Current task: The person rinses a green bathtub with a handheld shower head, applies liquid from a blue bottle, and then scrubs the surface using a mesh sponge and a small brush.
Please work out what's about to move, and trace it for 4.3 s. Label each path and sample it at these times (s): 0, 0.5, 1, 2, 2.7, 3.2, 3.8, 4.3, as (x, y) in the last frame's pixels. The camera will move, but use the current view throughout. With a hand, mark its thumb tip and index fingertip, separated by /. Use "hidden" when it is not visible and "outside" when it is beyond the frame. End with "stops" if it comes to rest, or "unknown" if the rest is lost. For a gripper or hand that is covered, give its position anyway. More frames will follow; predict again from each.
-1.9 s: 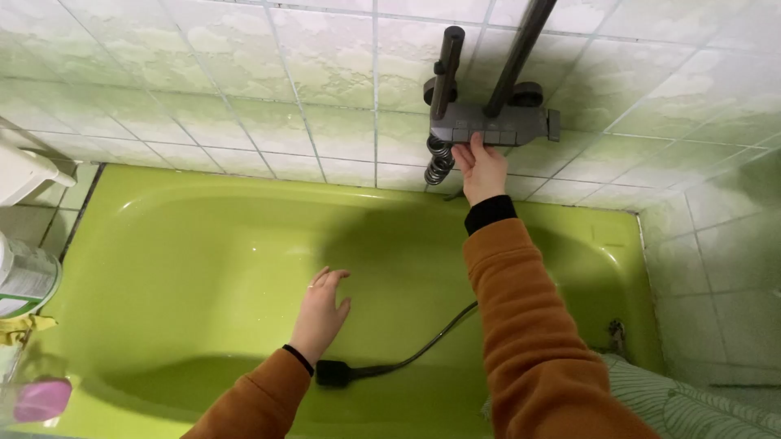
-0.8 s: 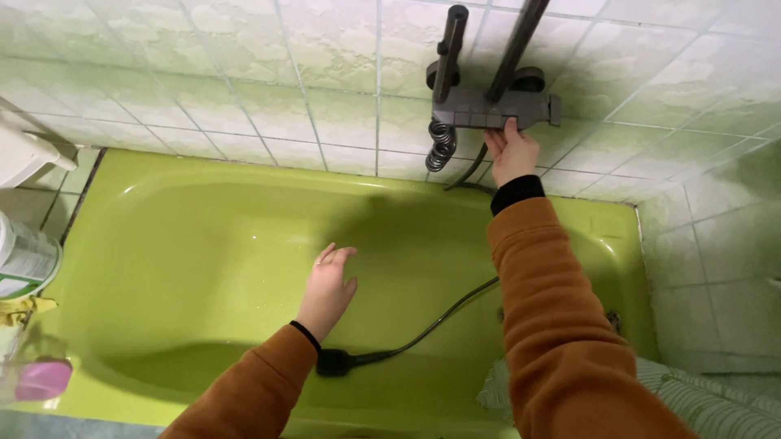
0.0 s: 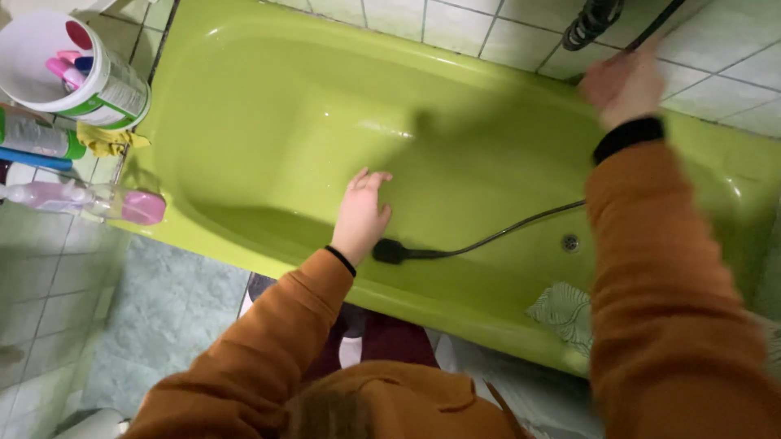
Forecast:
dark grey handheld shower head: (395, 252) (399, 246) (405, 259) (415, 227) (489, 119) (536, 101) (506, 69) (536, 58)
left hand: (382, 205)/(391, 177) (378, 223)/(381, 206) (407, 218)/(414, 209) (403, 210)/(409, 198) (446, 111)/(454, 122) (467, 108)/(473, 106) (528, 186)/(519, 173) (507, 183)/(505, 172)
right hand: (636, 69)/(622, 77) (442, 256)/(446, 253) (437, 265)/(435, 257) (431, 261)/(441, 249) (501, 185)/(510, 165) (536, 174)/(548, 174) (510, 120)/(512, 127) (535, 85)/(535, 87)

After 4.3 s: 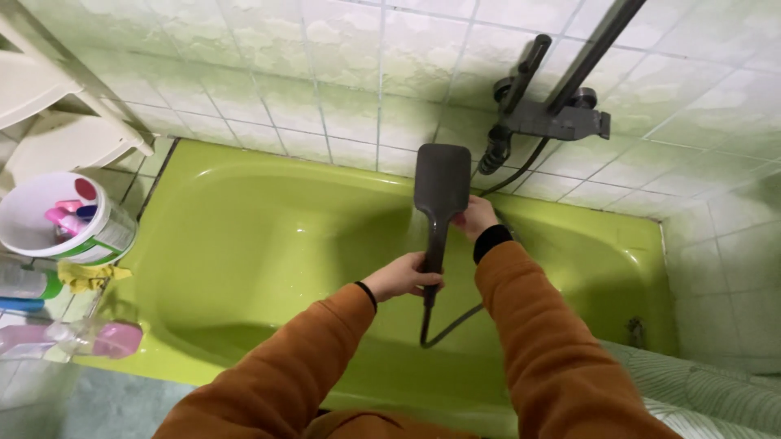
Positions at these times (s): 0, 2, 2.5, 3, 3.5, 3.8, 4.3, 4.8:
dark grey handheld shower head: (442, 190) (438, 196) (415, 156) (281, 119) (208, 157) (190, 189) (257, 220) (385, 203)
left hand: (443, 280)/(441, 271) (455, 285)/(444, 279) (358, 271)/(353, 260) (212, 262)/(216, 255) (160, 269)/(170, 261) (161, 275)/(171, 266) (192, 285)/(202, 276) (264, 277)/(273, 268)
right hand: (453, 200)/(454, 201) (439, 213)/(439, 226) (398, 199)/(409, 203) (285, 163)/(290, 169) (232, 194)/(239, 198) (220, 224)/(231, 224) (285, 251)/(297, 250) (402, 246)/(410, 248)

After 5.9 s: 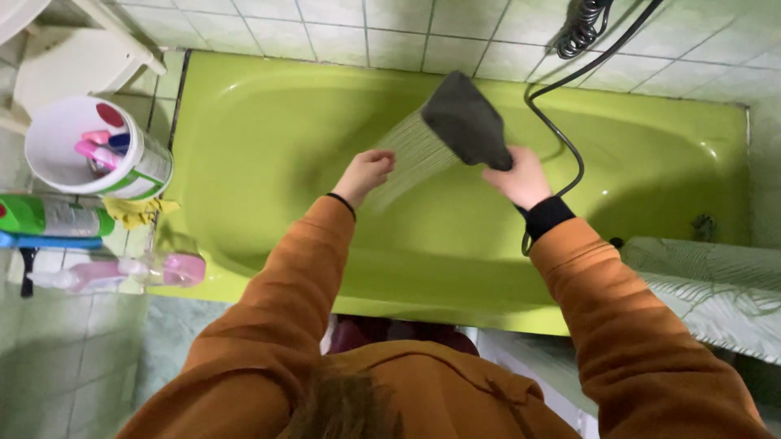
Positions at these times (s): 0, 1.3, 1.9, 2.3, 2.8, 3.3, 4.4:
dark grey handheld shower head: (467, 123) (521, 258) (474, 239) (474, 192) (505, 177) (560, 171) (667, 241)
left hand: (390, 162)/(394, 155) (426, 170)/(434, 160) (434, 169)/(442, 162) (459, 156)/(444, 170) (502, 147)/(482, 148) (564, 146)/(531, 145) (555, 147)/(536, 152)
right hand: (483, 175)/(493, 173) (552, 289)/(557, 284) (490, 272)/(501, 261) (468, 223)/(486, 221) (488, 205)/(507, 203) (542, 197)/(554, 200) (628, 248)/(647, 267)

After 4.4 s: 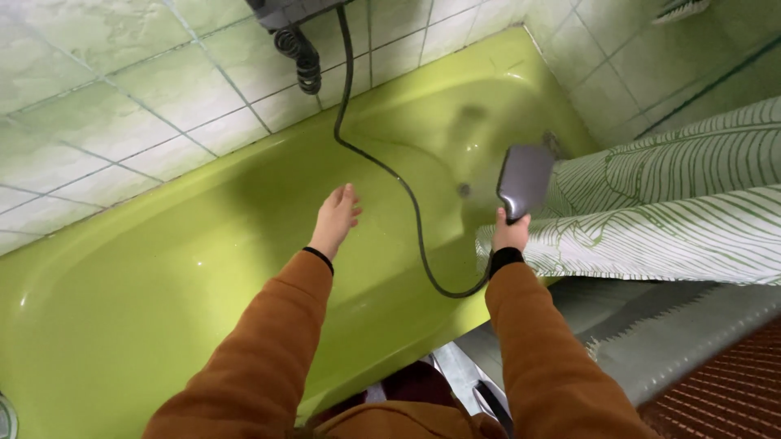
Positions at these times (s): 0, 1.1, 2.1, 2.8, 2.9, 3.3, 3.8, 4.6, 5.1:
dark grey handheld shower head: (524, 182) (142, 139) (1, 350) (172, 334) (206, 314) (326, 244) (391, 177) (295, 174) (448, 161)
left hand: (350, 184)/(347, 189) outside/(18, 325) outside outside outside/(92, 428) (152, 371)/(166, 358) (166, 340)/(181, 328) (108, 287)/(127, 276) (168, 236)/(185, 230)
right hand: (497, 208)/(524, 212) (188, 180)/(197, 168) (64, 351)/(72, 337) (223, 336)/(230, 321) (254, 319)/(260, 305) (370, 258)/(373, 244) (428, 209)/(433, 198) (335, 225)/(343, 217) (463, 217)/(471, 214)

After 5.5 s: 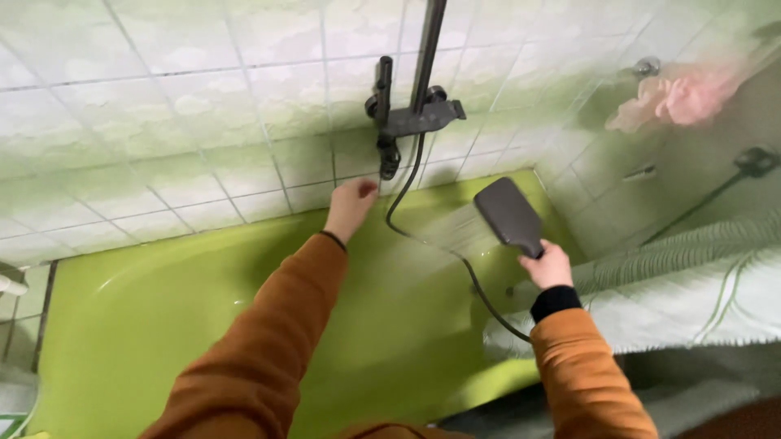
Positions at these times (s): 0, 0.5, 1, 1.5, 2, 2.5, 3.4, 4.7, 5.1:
dark grey handheld shower head: (510, 217) (496, 207) (515, 192) (515, 185) (525, 105) outside outside outside outside
left hand: (373, 195)/(374, 188) (420, 144)/(420, 129) (424, 130)/(422, 132) (426, 138)/(424, 137) (432, 107)/(434, 99) outside outside outside outside
right hand: (521, 261)/(529, 253) (517, 243)/(521, 236) (533, 230)/(538, 223) (530, 224)/(536, 217) (537, 143)/(551, 122) outside outside outside outside

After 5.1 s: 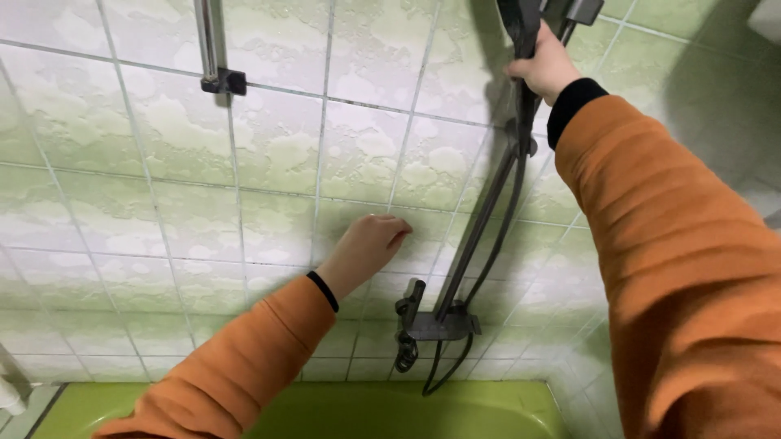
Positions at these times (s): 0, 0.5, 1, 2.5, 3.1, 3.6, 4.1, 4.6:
dark grey handheld shower head: (522, 24) (522, 79) hidden hidden hidden hidden hidden hidden
left hand: (403, 233)/(409, 231) (395, 238)/(400, 234) (360, 370)/(366, 365) outside outside outside outside outside
right hand: (506, 67)/(514, 24) (509, 102)/(538, 66) (461, 409)/(465, 388) outside outside outside outside outside

